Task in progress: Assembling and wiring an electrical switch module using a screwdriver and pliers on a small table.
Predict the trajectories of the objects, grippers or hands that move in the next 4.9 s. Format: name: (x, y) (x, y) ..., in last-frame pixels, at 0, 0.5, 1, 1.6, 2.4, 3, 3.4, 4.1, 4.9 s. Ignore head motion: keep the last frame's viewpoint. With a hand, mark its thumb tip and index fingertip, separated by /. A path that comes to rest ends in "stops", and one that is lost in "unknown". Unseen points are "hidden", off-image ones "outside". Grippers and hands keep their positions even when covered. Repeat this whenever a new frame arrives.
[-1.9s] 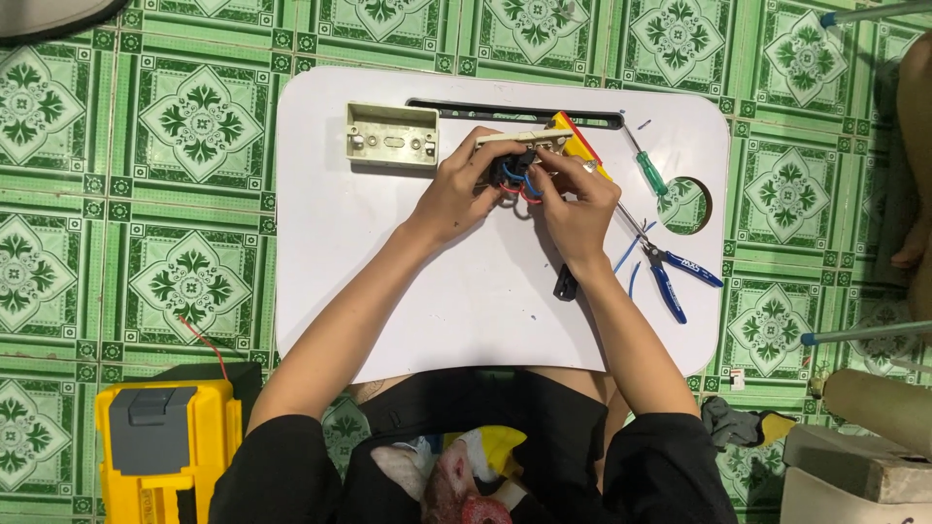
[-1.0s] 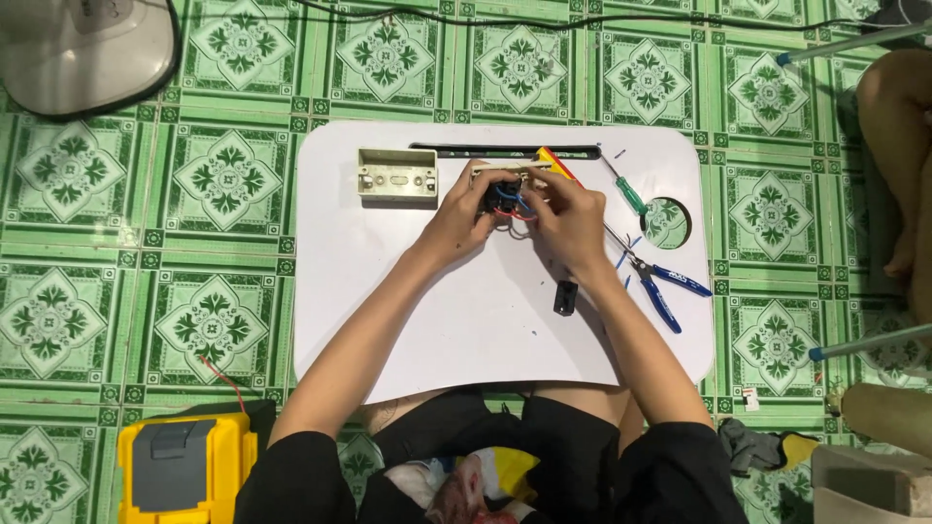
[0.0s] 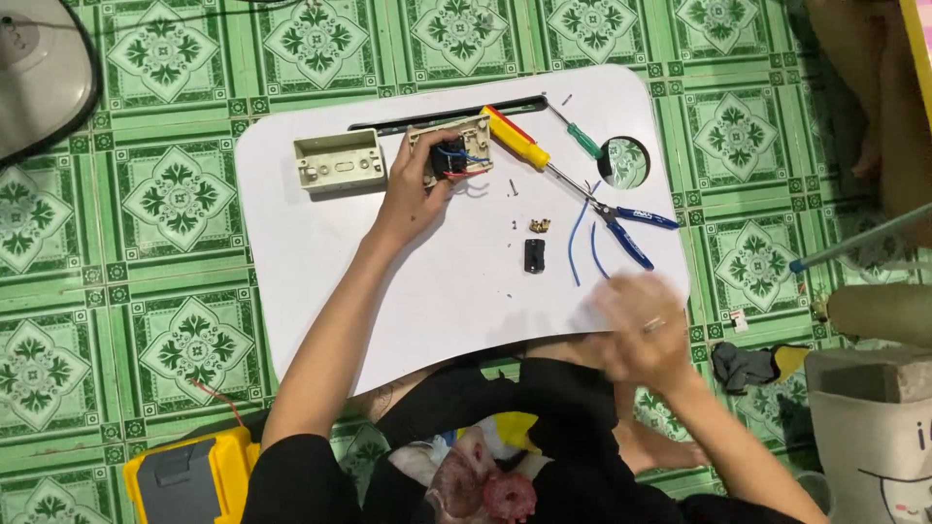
cream switch plate with red and blue wires: (451, 151) (455, 156) (458, 144) (461, 146) (464, 139) (465, 132) stops
right hand: (594, 328)/(596, 291) (592, 359)/(624, 306) (564, 226)/(562, 201) (474, 153)/(474, 144) (474, 147)/(474, 132) (491, 144)/(475, 131) (466, 156)/(477, 123) (461, 155)/(473, 143) (459, 157)/(473, 130)

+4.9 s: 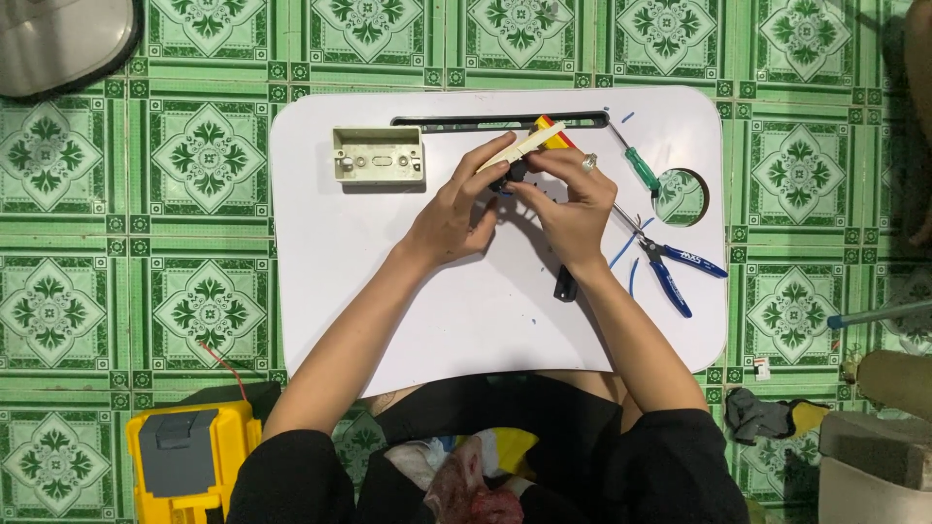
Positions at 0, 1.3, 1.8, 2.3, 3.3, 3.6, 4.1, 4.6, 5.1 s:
cream switch plate with red and blue wires: (521, 153) (520, 152) (517, 150) (511, 163) (521, 154) (521, 153) (522, 159) (520, 158) (513, 207)
left hand: (492, 193)/(513, 164) (485, 181)/(516, 166) (478, 182)/(513, 164) (478, 181)/(491, 152) (470, 176)/(496, 160) (474, 173)/(505, 157) (476, 179)/(510, 165) (492, 192)/(502, 156) (505, 236)/(508, 167)
right hand: (509, 178)/(529, 153) (507, 185)/(526, 159) (505, 178)/(519, 152) (508, 185)/(524, 161) (515, 178)/(539, 148) (511, 181)/(534, 151) (513, 180)/(530, 156) (531, 178)/(526, 156) (565, 219)/(535, 163)

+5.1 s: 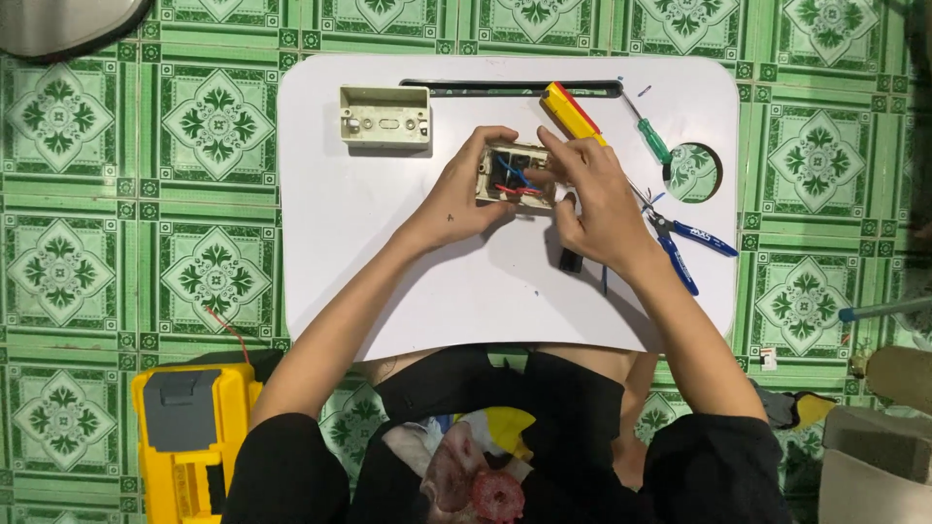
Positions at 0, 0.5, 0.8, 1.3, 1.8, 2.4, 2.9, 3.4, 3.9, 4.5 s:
left hand: (509, 208)/(515, 136) (508, 211)/(491, 152) (510, 208)/(489, 124) (507, 188)/(511, 165) (503, 189)/(508, 164) stops
right hand: (571, 193)/(541, 131) (562, 188)/(513, 139) (594, 175)/(581, 168) (566, 201)/(561, 191) (550, 193)/(539, 187) (517, 186)/(514, 185) stops

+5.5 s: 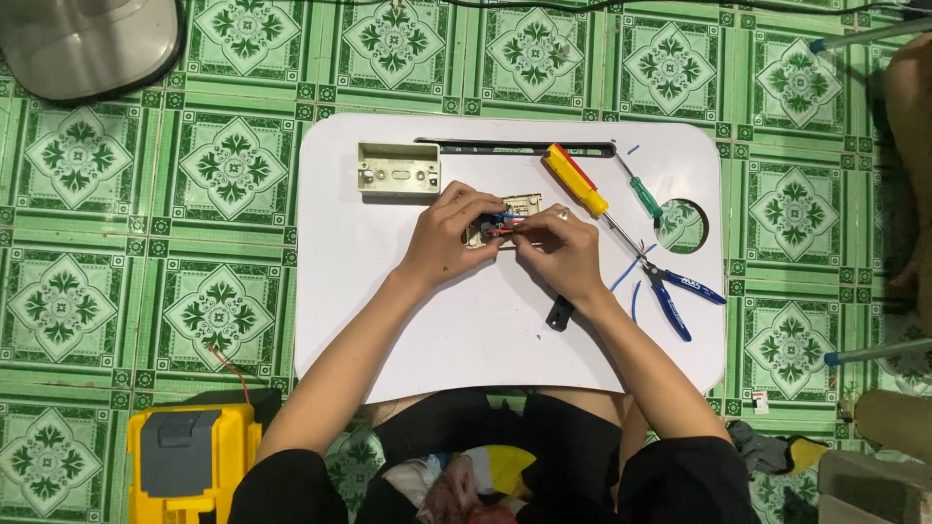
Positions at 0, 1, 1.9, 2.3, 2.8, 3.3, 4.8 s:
right hand: (514, 235)/(518, 229) (510, 231)/(518, 229) (512, 239)/(518, 232) (511, 238)/(521, 232) (519, 238)/(525, 234) (535, 228)/(527, 221) (516, 231)/(518, 228)

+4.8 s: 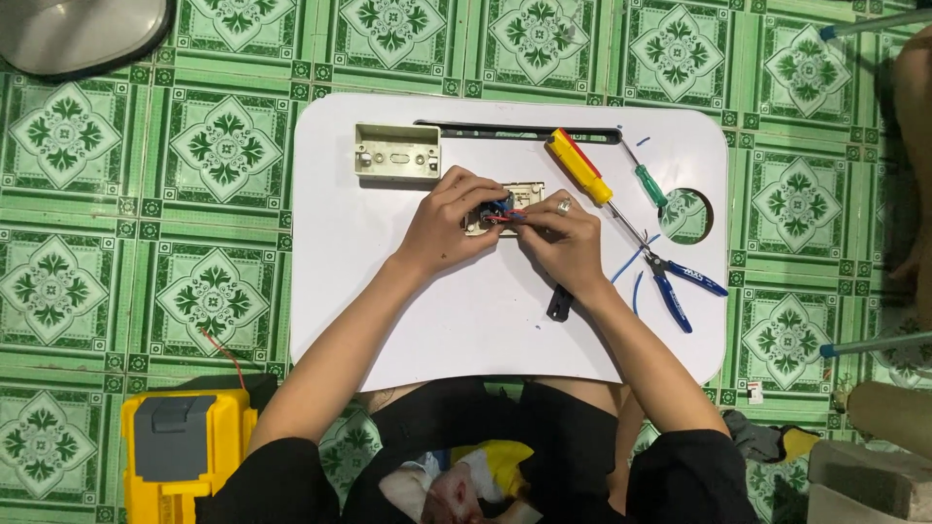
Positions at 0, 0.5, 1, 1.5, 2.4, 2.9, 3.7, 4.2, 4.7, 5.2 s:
yellow and red screwdriver: (587, 175) (587, 175) (587, 175) (587, 175) (655, 165) (599, 176) (564, 207) (554, 206) (557, 213) (563, 202)
right hand: (517, 222)/(519, 219) (512, 225)/(517, 225) (513, 234)/(513, 229) (519, 229)/(516, 225) (626, 186)/(628, 157) (572, 202)/(568, 177) (526, 221)/(528, 204) (516, 214)/(515, 206) (515, 223)/(518, 210) (518, 222)/(526, 213)

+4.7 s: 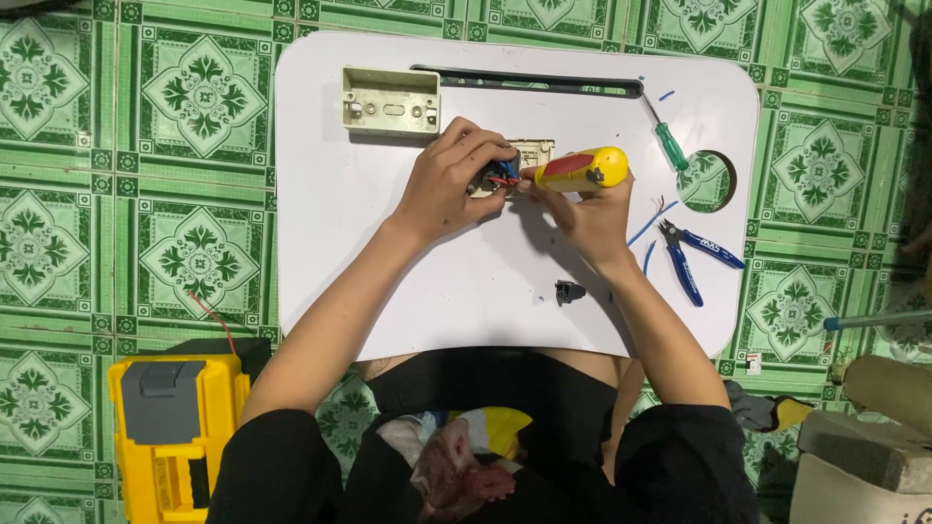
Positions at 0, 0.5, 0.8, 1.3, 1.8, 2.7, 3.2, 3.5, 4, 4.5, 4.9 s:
yellow and red screwdriver: (572, 173) (578, 160) (576, 161) (578, 164) (581, 171) (576, 172) (561, 196) (588, 174) (640, 170) (610, 172) (610, 172)
left hand: (504, 185)/(511, 157) (504, 186)/(509, 158) (504, 187)/(509, 159) (504, 187)/(511, 160) (504, 189)/(511, 160) (504, 186)/(509, 159) (500, 186)/(508, 159) (501, 186)/(509, 157) (505, 184)/(517, 133) (498, 192)/(517, 142) (509, 189)/(509, 172)
right hand: (525, 183)/(529, 169) (528, 181)/(537, 172) (527, 178)/(527, 170) (526, 177)/(523, 168) (526, 181)/(528, 163) (530, 184)/(527, 178) (512, 187)/(528, 190) (527, 177)/(536, 174) (650, 214)/(651, 181) (619, 203)/(644, 173) (698, 171)/(706, 177)

